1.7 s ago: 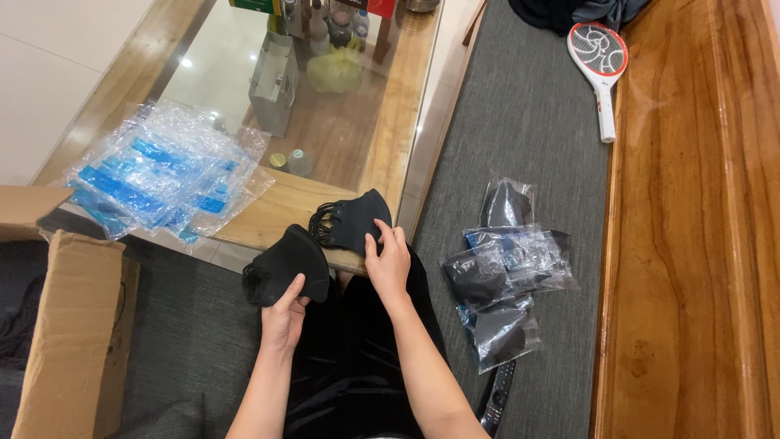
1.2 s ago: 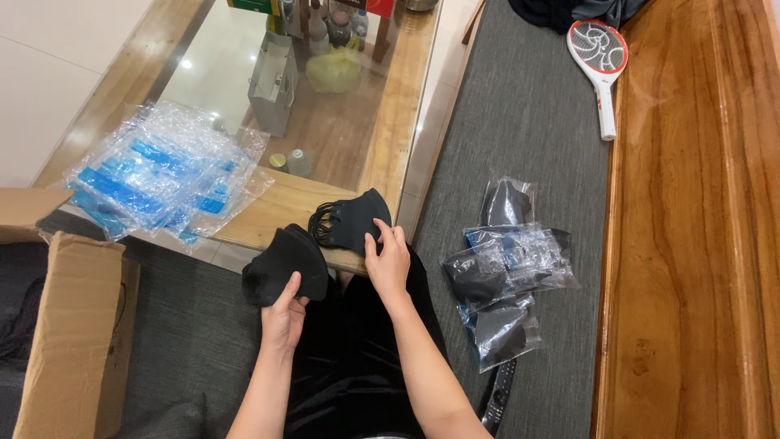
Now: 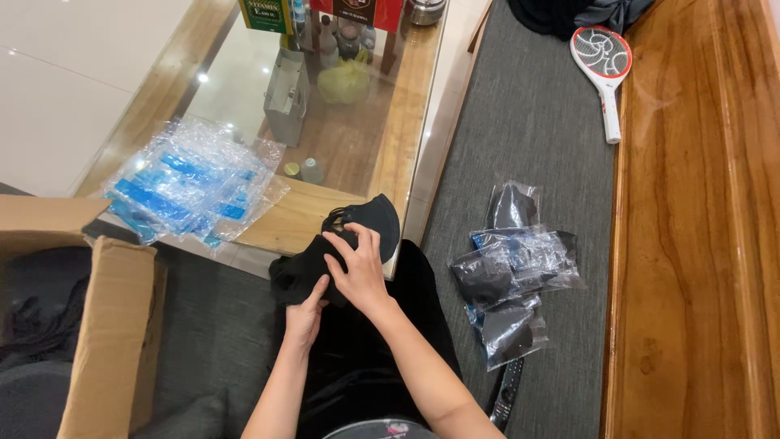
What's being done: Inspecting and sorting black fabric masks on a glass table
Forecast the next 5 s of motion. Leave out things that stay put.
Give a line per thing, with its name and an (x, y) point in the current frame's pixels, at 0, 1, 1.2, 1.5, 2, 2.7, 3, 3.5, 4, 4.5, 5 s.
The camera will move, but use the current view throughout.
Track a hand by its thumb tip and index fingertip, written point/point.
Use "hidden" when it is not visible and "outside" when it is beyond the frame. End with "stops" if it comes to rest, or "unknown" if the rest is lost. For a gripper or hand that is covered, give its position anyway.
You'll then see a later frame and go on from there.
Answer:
stack of black fabric masks: (301, 274) (301, 279) (298, 288) (287, 277) (289, 261) (310, 257) (313, 252) (316, 247) (325, 261) (316, 261) (307, 268)
black fabric mask: (314, 262) (310, 283) (310, 289) (353, 223) (362, 206) (374, 194) stops
black fabric mask: hidden hidden hidden hidden hidden hidden hidden hidden (341, 220) (329, 217) (330, 190)
left hand: (332, 277)/(311, 265) (336, 284)/(317, 269) (328, 281)/(311, 268) (303, 281)/(289, 270) (309, 268)/(291, 254) (324, 269)/(309, 254) (326, 263)/(315, 251) (327, 250)/(318, 243) (349, 257)/(321, 250) (348, 253)/(314, 252) (331, 268)/(319, 257)
right hand: (328, 255)/(327, 234) (337, 280)/(340, 275) (337, 277)/(333, 272) (374, 240)/(375, 241) (381, 235)/(391, 225) (379, 237)/(384, 221) (380, 236)/(384, 221) (382, 235)/(386, 221) (360, 223)/(364, 205) (344, 233)/(347, 226) (345, 243)/(341, 238)

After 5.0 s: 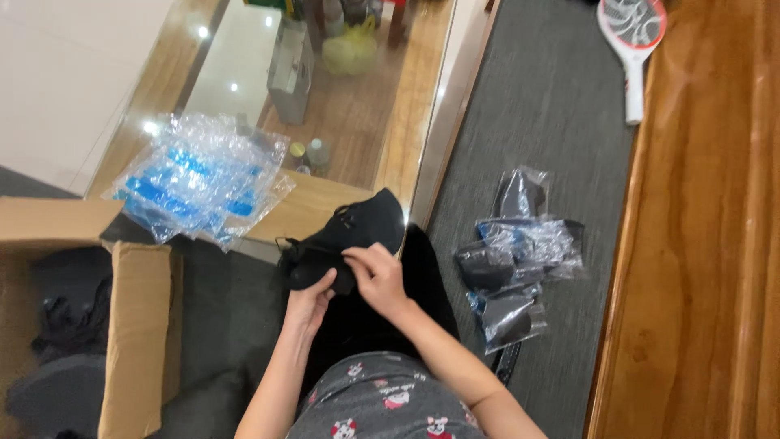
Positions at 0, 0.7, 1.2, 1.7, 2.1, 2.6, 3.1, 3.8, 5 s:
stack of black fabric masks: (313, 270) (300, 257) (312, 254) (315, 254) (316, 258) (323, 269) (318, 270) (310, 264) (297, 252)
black fabric mask: (329, 246) (367, 220) (369, 218) (369, 218) (369, 218) (369, 218) (369, 218) (369, 218) hidden
black fabric mask: hidden hidden hidden hidden hidden (328, 263) (323, 263) (320, 247) (366, 219)
left hand: (337, 271)/(325, 258) (318, 268)/(302, 254) (329, 266)/(318, 252) (325, 265)/(313, 248) (327, 266)/(313, 247) (342, 276)/(329, 254) (339, 273)/(326, 254) (333, 271)/(319, 252) (313, 263)/(291, 247)
right hand: (349, 257)/(344, 253) (386, 242)/(399, 224) (383, 240)/(388, 222) (384, 240)/(388, 221) (384, 241)/(389, 223) (354, 240)/(354, 220) (348, 249)/(351, 240) (354, 249)/(357, 250) (378, 240)/(383, 224)

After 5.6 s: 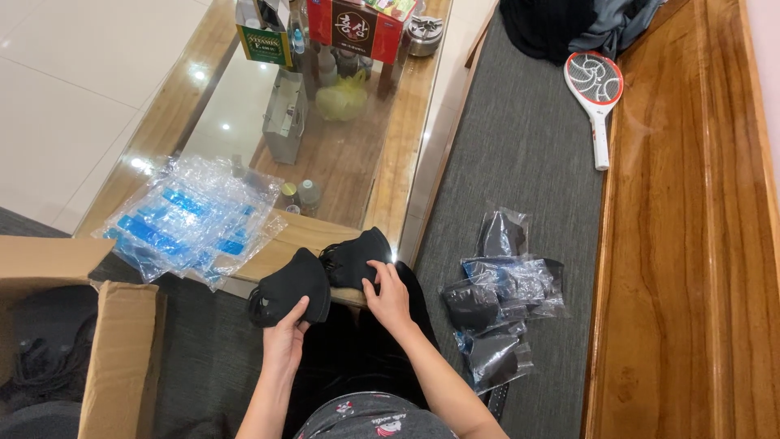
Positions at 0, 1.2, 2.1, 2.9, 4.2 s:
stack of black fabric masks: (291, 289) (298, 292) (296, 300) (266, 292) (279, 290)
black fabric mask: hidden (299, 287) (307, 287) (349, 265) (369, 254)
left hand: (305, 300)/(288, 284) (307, 300)/(291, 283) (315, 299)/(303, 285) (282, 299)/(259, 284) (294, 299)/(274, 283)
right hand: (364, 280)/(368, 264) (362, 271)/(362, 260) (332, 301)/(336, 291) (373, 275)/(375, 279) (373, 277)/(378, 258)

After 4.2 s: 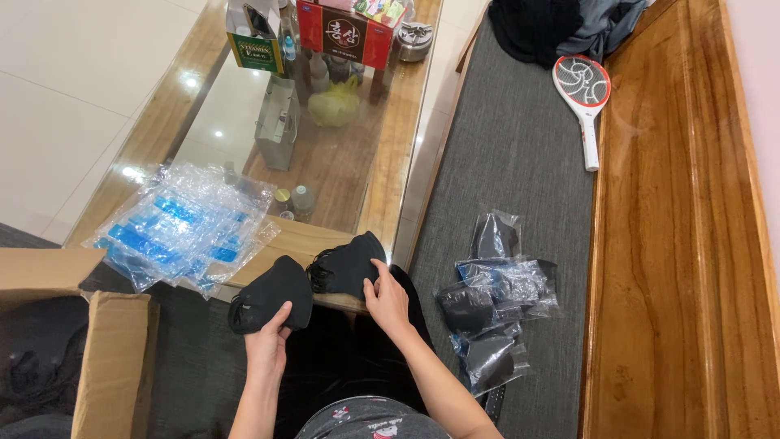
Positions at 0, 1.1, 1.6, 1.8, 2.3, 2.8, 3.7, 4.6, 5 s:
stack of black fabric masks: (272, 296) (301, 302) (298, 301) (299, 301) (299, 302) (299, 301) (297, 302) (261, 297) (267, 297)
black fabric mask: hidden (311, 292) (305, 293) (306, 294) (307, 297) (311, 296) (308, 295) (342, 272) (345, 270)
left hand: (287, 305)/(267, 290) (326, 310)/(311, 289) (323, 308)/(306, 289) (324, 306)/(307, 287) (322, 305)/(306, 288) (322, 304)/(305, 287) (320, 303)/(303, 291) (276, 306)/(250, 294) (284, 305)/(258, 293)
right hand: (366, 281)/(371, 263) (338, 285)/(341, 259) (330, 294)/(337, 274) (332, 295)/(339, 266) (333, 295)/(336, 285) (333, 294)/(342, 266) (328, 297)/(337, 292) (358, 272)/(369, 263) (363, 273)/(374, 257)

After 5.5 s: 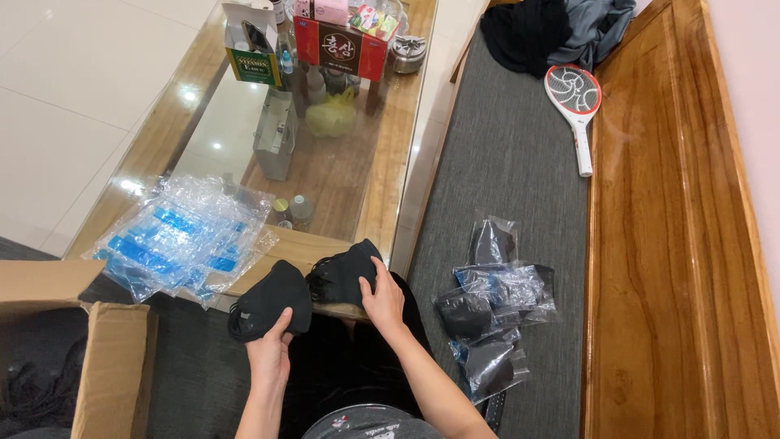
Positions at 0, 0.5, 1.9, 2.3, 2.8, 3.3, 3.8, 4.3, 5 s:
stack of black fabric masks: (272, 302) (275, 302) (293, 302) (312, 313) (302, 314) (296, 311) (253, 308) (273, 301) (285, 299)
black fabric mask: hidden hidden (297, 298) (319, 305) (310, 304) (304, 296) (341, 275) (345, 268) (356, 264)
left hand: (288, 311)/(265, 297) (291, 312)/(270, 297) (304, 310)/(285, 293) (331, 319)/(317, 297) (325, 315)/(311, 296) (322, 318)/(307, 299) (272, 314)/(247, 304) (290, 310)/(267, 299) (304, 309)/(283, 294)
right hand: (362, 278)/(373, 258) (361, 277)/(371, 255) (362, 276)/(369, 257) (340, 284)/(340, 263) (331, 293)/(335, 285) (338, 297)/(340, 300) (365, 280)/(372, 274) (360, 281)/(370, 257) (357, 285)/(362, 264)

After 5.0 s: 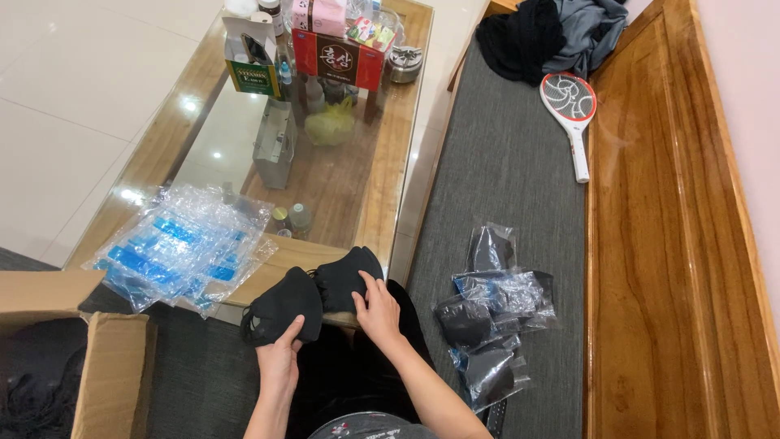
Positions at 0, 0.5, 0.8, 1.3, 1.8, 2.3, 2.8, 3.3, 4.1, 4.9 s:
stack of black fabric masks: (283, 309) (292, 305) (297, 305) (296, 307) (308, 317) (311, 323) (290, 320) (277, 313) (270, 310) (282, 308)
black fabric mask: hidden hidden hidden hidden (314, 309) (318, 315) (305, 306) (325, 288) (343, 279) (348, 279)
left hand: (302, 318)/(281, 303) (309, 315)/(287, 298) (310, 314)/(287, 296) (307, 316)/(288, 299) (323, 321)/(306, 303) (332, 327)/(316, 305) (315, 319)/(299, 303) (298, 317)/(280, 303) (286, 316)/(259, 304) (297, 314)/(275, 300)
right hand: (355, 293)/(360, 272) (355, 293)/(360, 273) (355, 294)/(359, 272) (355, 293)/(359, 272) (358, 278)/(353, 269) (335, 293)/(334, 278) (323, 315)/(330, 314) (347, 290)/(351, 297) (360, 288)/(369, 266) (357, 292)/(362, 272)

